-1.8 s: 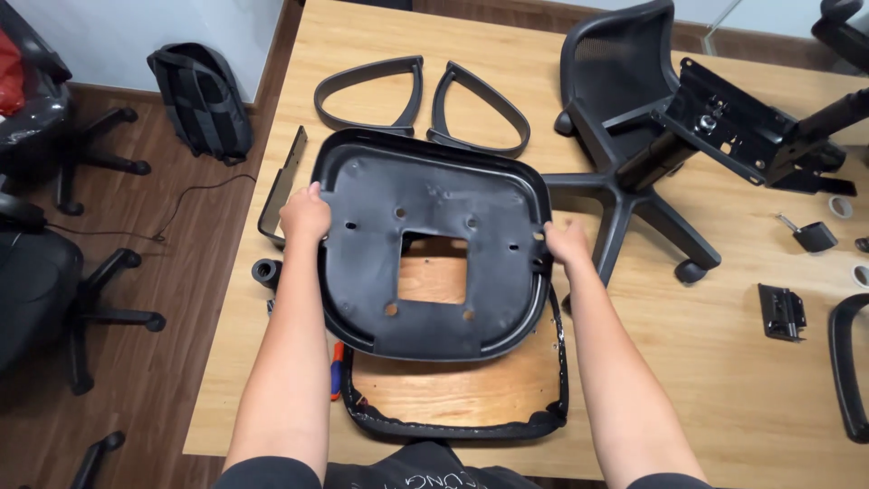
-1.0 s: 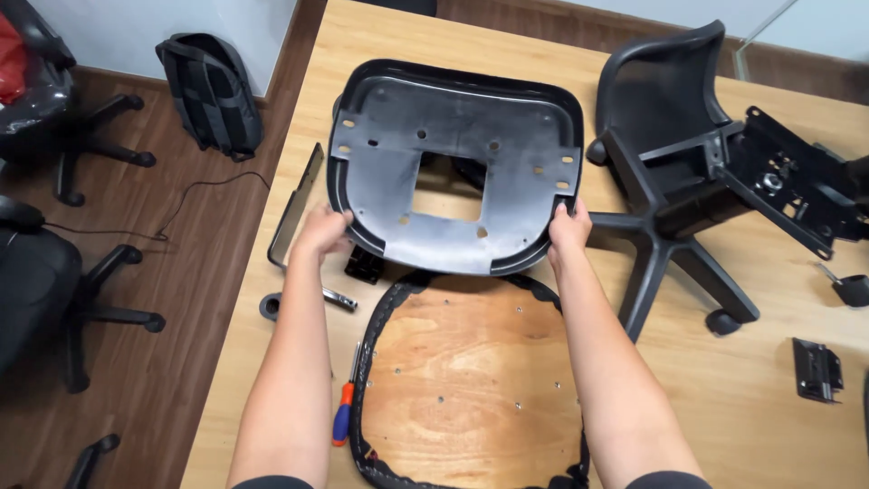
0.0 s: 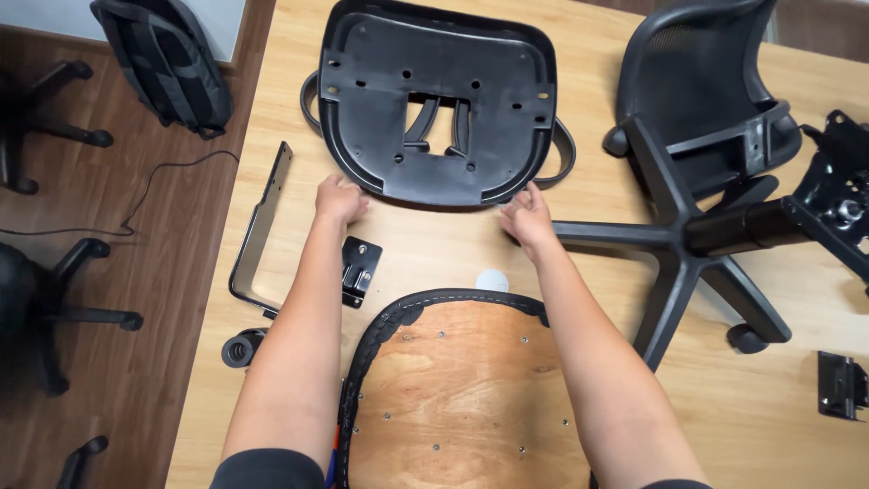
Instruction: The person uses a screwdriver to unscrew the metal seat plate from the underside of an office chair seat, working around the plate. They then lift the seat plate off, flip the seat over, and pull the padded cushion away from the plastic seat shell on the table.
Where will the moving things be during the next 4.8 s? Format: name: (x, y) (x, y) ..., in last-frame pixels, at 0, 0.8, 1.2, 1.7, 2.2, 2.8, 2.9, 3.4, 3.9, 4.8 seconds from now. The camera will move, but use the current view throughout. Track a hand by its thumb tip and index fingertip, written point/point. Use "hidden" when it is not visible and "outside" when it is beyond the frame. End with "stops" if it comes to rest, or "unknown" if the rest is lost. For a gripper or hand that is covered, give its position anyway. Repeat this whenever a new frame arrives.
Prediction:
black padded seat cushion with plywood underside: (464, 405) (465, 383) (461, 376) (471, 354) (502, 336) (512, 405) (506, 404) (475, 412) (464, 396) (458, 401)
left hand: (355, 190)/(339, 175) (384, 320)/(358, 316) (374, 346)/(342, 346) (376, 348)/(362, 336) (371, 390)/(369, 358) (414, 439)/(393, 407) (418, 430)/(361, 395) outside/(354, 412) (403, 471)/(333, 399) (316, 370)/(297, 344)
right hand: (508, 207)/(530, 181) (536, 300)/(543, 286) (561, 351)/(584, 354) (617, 351)/(608, 339) (721, 367)/(683, 361) (642, 449)/(630, 464) (619, 454)/(616, 457) (554, 451)/(614, 428) (542, 429)/(596, 410) (402, 455)/(413, 373)

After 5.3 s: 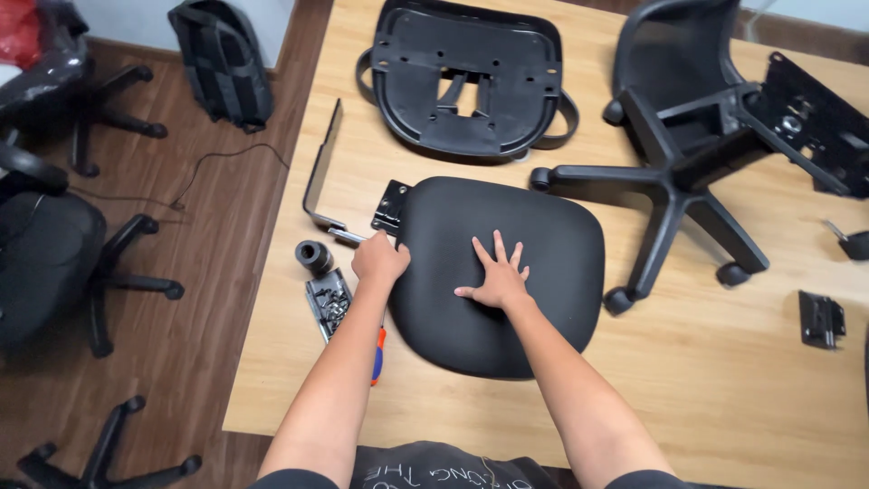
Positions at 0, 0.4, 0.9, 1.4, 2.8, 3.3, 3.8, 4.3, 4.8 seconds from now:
five-legged chair base with metal seat plate: (675, 187) (675, 187) (658, 185) (650, 180) (673, 251) stops
left hand: (404, 249)/(384, 240) (475, 302)/(457, 240) (466, 309)/(462, 240) (467, 312)/(461, 244) (446, 333)/(436, 300) (456, 351)/(447, 314) (469, 323)/(456, 275) (493, 310)/(479, 242) (492, 308)/(477, 238)
right hand: (457, 299)/(475, 240) (570, 253)/(609, 232) (618, 272)/(658, 246) (601, 264)/(641, 238) (507, 323)/(520, 290) (505, 344)/(522, 307) (522, 330)/(553, 278) (534, 310)/(581, 245) (535, 310)/(582, 244)

